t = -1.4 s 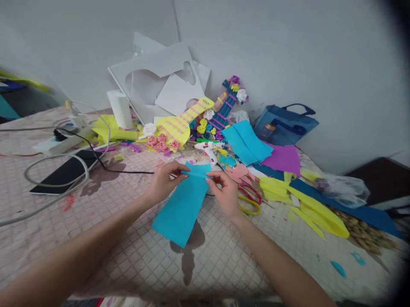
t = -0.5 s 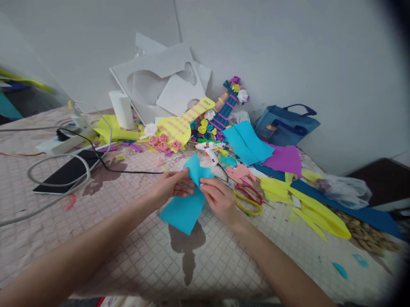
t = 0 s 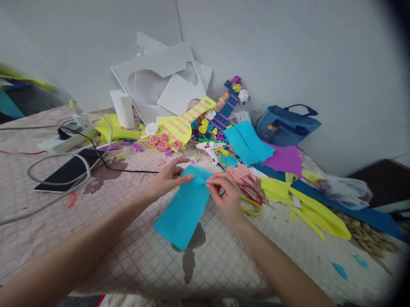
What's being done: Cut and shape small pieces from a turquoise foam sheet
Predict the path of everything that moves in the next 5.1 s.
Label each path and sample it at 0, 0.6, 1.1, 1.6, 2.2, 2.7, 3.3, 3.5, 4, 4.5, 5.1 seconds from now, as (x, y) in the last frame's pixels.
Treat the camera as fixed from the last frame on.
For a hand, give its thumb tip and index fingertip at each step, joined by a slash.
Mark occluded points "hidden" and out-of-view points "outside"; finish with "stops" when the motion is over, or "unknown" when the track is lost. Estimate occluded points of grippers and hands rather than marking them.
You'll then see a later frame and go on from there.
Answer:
left hand: (193, 176)/(191, 162) (192, 178)/(192, 171) (194, 178)/(192, 164) (192, 175)/(188, 174) (186, 170)/(187, 171) (195, 179)/(189, 183) (195, 180)/(192, 185) (198, 184)/(194, 182) (198, 182)/(192, 186) (195, 176)/(186, 187) (197, 183)/(193, 187)
right hand: (210, 185)/(207, 185) (211, 178)/(206, 176) (208, 180)/(209, 184) (210, 179)/(210, 179) (211, 183)/(207, 181) (211, 184)/(205, 184) (203, 184)/(204, 188) stops

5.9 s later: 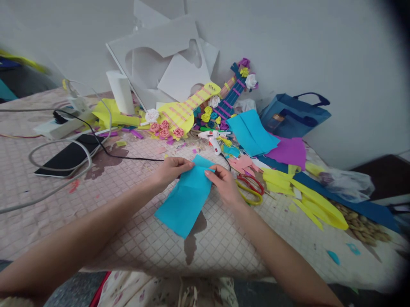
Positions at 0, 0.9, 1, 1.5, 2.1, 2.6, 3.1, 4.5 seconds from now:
turquoise foam strip: (186, 198) (192, 191) stops
left hand: (197, 165)/(193, 172) (195, 163)/(188, 168) (196, 163)/(190, 165) (195, 162)/(191, 161) (195, 166)/(194, 159) (194, 161)/(193, 149) (194, 161)/(188, 150) (196, 165)/(190, 151)
right hand: (206, 172)/(208, 176) (209, 172)/(212, 162) (210, 171)/(213, 160) (215, 169)/(216, 164) (213, 171)/(213, 165) (215, 169)/(214, 166) (220, 163)/(216, 159) (218, 163)/(214, 172)

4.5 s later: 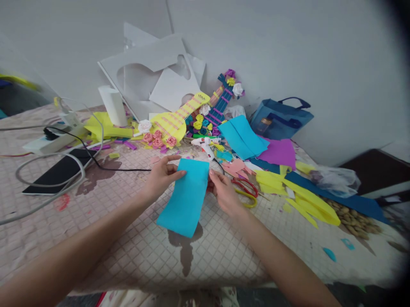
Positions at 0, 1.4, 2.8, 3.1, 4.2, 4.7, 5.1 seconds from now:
turquoise foam strip: (186, 198) (184, 204) (183, 209) (181, 206) (185, 197) stops
left hand: (188, 172)/(182, 160) (191, 180)/(189, 179) (195, 202)/(179, 201) (190, 185)/(185, 184) (185, 171)/(177, 163) (188, 178)/(187, 173) (188, 178)/(187, 173)
right hand: (210, 170)/(206, 179) (207, 173)/(207, 179) (199, 177)/(197, 187) (202, 178)/(204, 182) (202, 180)/(206, 165) (201, 182)/(202, 175) (204, 180)/(204, 175)

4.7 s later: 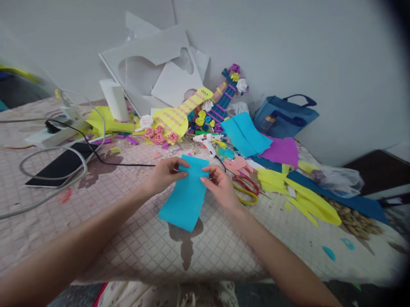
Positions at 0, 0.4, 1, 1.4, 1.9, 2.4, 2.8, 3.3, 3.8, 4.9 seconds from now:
left hand: (189, 174)/(188, 169) (189, 174)/(189, 169) (188, 171)/(187, 169) (189, 170)/(188, 169) (194, 176)/(189, 174) (194, 178)/(190, 177) (192, 172)/(190, 176) (190, 169)/(189, 174) (195, 182)/(190, 179) (186, 163)/(192, 168)
right hand: (203, 178)/(204, 172) (205, 177)/(205, 171) (207, 174)/(206, 173) (206, 174)/(206, 174) (204, 175)/(204, 176) (199, 177)/(200, 180) (201, 176)/(200, 179) (206, 171)/(203, 176) (198, 180)/(200, 183) (202, 176)/(204, 180)

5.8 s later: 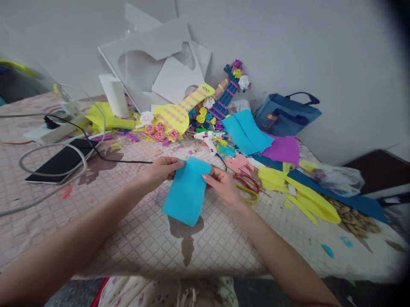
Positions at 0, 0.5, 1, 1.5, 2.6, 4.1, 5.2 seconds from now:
left hand: (190, 163)/(180, 172) (190, 172)/(191, 172) (190, 170)/(190, 169) (185, 166)/(188, 166) (194, 173)/(194, 171) (199, 180)/(194, 177) (195, 170)/(199, 173)

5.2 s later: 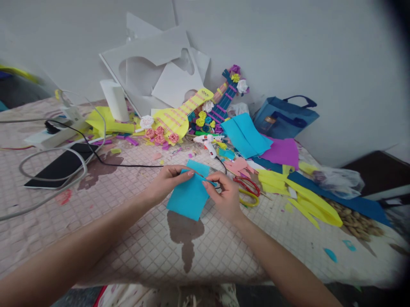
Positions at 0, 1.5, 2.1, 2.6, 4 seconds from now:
turquoise foam strip: (190, 192) (189, 191) (188, 193) (190, 192) (192, 183)
left hand: (195, 174)/(199, 177) (197, 177)/(195, 177) (200, 183)/(196, 182) (193, 174)/(193, 178) (192, 172)/(189, 174)
right hand: (206, 182)/(206, 185) (203, 180)/(204, 182) (201, 183)/(203, 187) (204, 179)/(206, 183) (205, 176)/(211, 164)

